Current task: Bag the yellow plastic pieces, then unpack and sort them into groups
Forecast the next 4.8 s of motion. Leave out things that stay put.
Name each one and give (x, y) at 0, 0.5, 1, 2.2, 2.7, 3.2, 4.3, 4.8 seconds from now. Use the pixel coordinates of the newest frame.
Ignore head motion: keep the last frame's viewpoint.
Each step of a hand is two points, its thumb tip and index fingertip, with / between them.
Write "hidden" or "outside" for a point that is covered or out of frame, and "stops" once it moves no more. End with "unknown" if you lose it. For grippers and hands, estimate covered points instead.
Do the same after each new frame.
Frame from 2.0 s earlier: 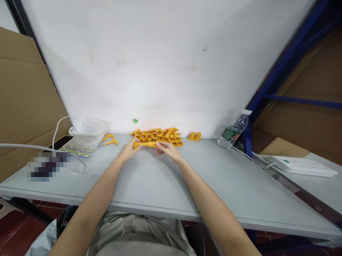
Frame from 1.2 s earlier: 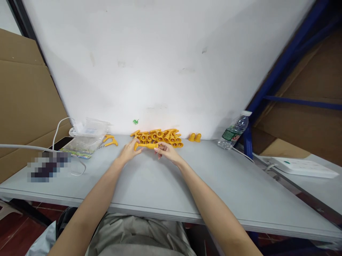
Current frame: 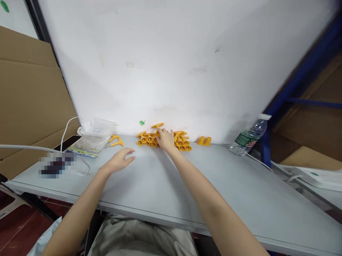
yellow T-handle corkscrew: (118, 144) (118, 144) (118, 144) (118, 144) (118, 144) (118, 144) hidden (127, 143)
left hand: (133, 156)/(134, 153) (85, 169)/(88, 162) (76, 157)/(58, 150) (78, 152)/(62, 144) unknown
right hand: (157, 135)/(157, 130) (159, 137)/(159, 129) (181, 145)/(179, 138) (185, 145)/(184, 140) stops

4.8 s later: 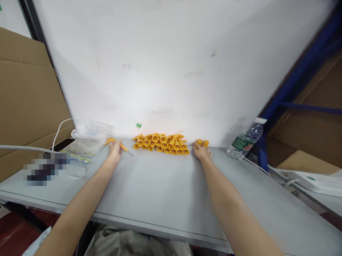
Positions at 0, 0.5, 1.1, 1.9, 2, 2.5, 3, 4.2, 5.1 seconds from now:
yellow T-handle corkscrew: (123, 146) (126, 142) (133, 146) (142, 148) (143, 149) stops
yellow plastic sleeve: (199, 143) (203, 136) (159, 149) (158, 152) stops
left hand: (122, 141)/(118, 140) (126, 139)/(125, 137) (131, 142)/(131, 140) unknown
right hand: (194, 146)/(193, 145) (198, 136)/(201, 134) (161, 151)/(162, 144) (163, 148)/(162, 153) (164, 146)/(164, 154) (163, 149)/(166, 158) (163, 148)/(165, 152) (164, 148)/(164, 150) (163, 146)/(169, 155)

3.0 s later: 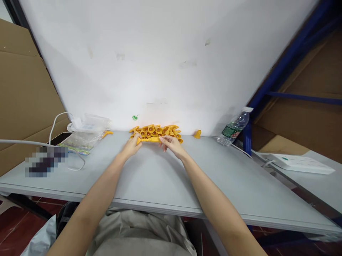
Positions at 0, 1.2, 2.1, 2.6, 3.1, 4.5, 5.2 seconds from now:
yellow T-handle corkscrew: (140, 141) (140, 141) (141, 141) (141, 141) (141, 141) (145, 114) hidden
yellow plastic sleeve: (153, 140) (154, 139) (154, 140) (156, 140) (154, 140) (154, 118) hidden
left hand: (140, 143)/(142, 140) (144, 142)/(142, 139) (145, 143)/(143, 140) (146, 143)/(143, 140) (145, 143)/(142, 140) (132, 136)/(127, 130) (133, 137)/(131, 132)
right hand: (158, 137)/(160, 141) (159, 137)/(159, 140) (158, 135)/(163, 144) (159, 131)/(165, 142) (156, 136)/(157, 140) (149, 119)/(150, 116) (147, 126)/(146, 120)

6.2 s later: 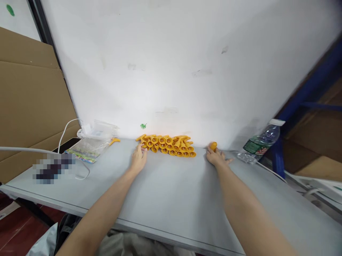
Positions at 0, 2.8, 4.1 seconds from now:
yellow T-handle corkscrew: (114, 141) (138, 148) (147, 153)
yellow plastic sleeve: (213, 146) hidden (161, 155)
left hand: (145, 150)/(144, 145) (135, 144)/(136, 141) (146, 156)/(148, 150)

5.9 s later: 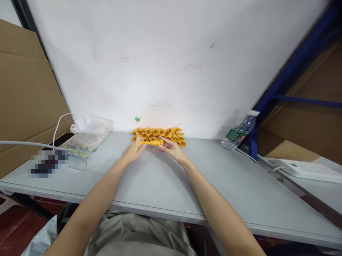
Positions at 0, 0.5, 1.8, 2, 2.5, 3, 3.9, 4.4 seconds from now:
yellow T-handle corkscrew: (142, 143) (141, 143) (142, 143) (142, 144) (138, 133) (143, 126) (144, 127) hidden
yellow plastic sleeve: (157, 143) (156, 142) (156, 143) (157, 144) (154, 132) hidden hidden hidden
pile of yellow plastic pieces: (159, 135) (159, 135) (159, 135) (159, 135) (159, 135) (159, 135) (159, 135) (169, 136)
left hand: (145, 144)/(144, 143) (144, 143)/(143, 142) (146, 144)/(144, 142) (147, 144)/(145, 142) (142, 139)/(135, 130) (127, 136)/(124, 133) (139, 127)/(143, 128) (151, 128)/(156, 127)
right hand: (158, 146)/(157, 136) (160, 144)/(156, 137) (160, 138)/(162, 146) (160, 136)/(162, 146) (156, 127)/(155, 132) (142, 133)/(140, 131) (190, 141)/(195, 135) (189, 140)/(190, 136)

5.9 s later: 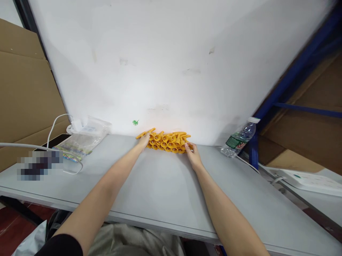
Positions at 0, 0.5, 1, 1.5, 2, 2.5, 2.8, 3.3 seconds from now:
pile of yellow plastic pieces: (167, 142) (181, 143) (177, 143) (175, 143) (175, 143) (176, 144) (180, 145) (180, 146)
clear zip bag with colorful strip: (84, 141) (84, 141) (84, 141) (84, 141) (80, 142) (115, 130) (89, 139) (89, 139)
right hand: (185, 142)/(185, 143) (201, 144)/(201, 145) (203, 144)/(209, 142) (189, 146)/(197, 139) (188, 147)/(195, 140) (185, 146)/(188, 137) (158, 143)/(157, 141) (152, 141)/(156, 137)

